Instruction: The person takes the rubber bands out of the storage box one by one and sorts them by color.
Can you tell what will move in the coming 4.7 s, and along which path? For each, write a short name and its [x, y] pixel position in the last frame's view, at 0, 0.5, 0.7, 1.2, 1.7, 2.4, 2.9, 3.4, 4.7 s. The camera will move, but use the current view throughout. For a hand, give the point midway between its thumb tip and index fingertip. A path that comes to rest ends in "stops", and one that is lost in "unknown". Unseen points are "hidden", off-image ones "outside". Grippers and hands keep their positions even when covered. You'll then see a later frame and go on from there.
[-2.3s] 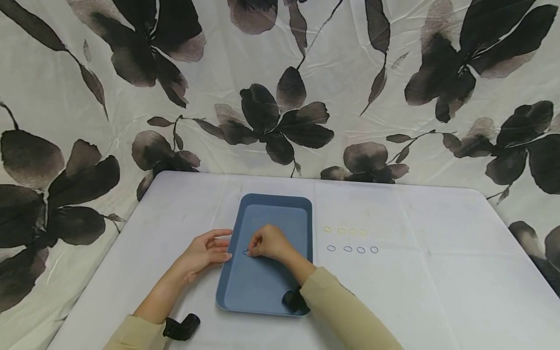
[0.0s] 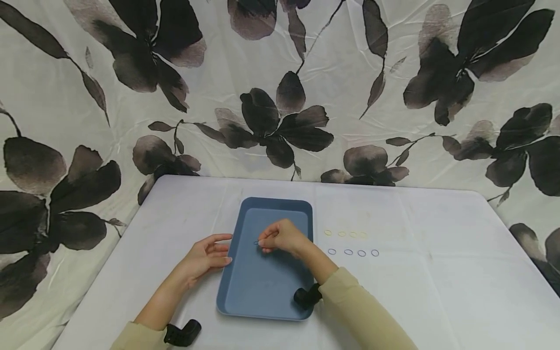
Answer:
blue rubber band: [258, 243] [260, 240] [262, 238] [278, 235] [297, 230] [325, 236] [341, 237] [357, 238] hidden
right hand: [252, 242] [253, 239] [256, 237] [270, 232] [290, 228] [316, 232] [334, 235] [348, 236] unknown

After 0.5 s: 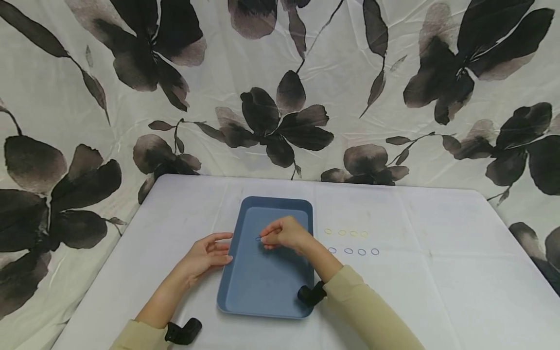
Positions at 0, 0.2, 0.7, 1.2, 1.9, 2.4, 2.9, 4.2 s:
blue rubber band: [260, 239] [262, 237] [278, 234] [298, 229] [325, 235] [341, 236] [357, 237] hidden
right hand: [254, 238] [256, 236] [270, 231] [291, 227] [317, 231] [334, 234] [349, 235] unknown

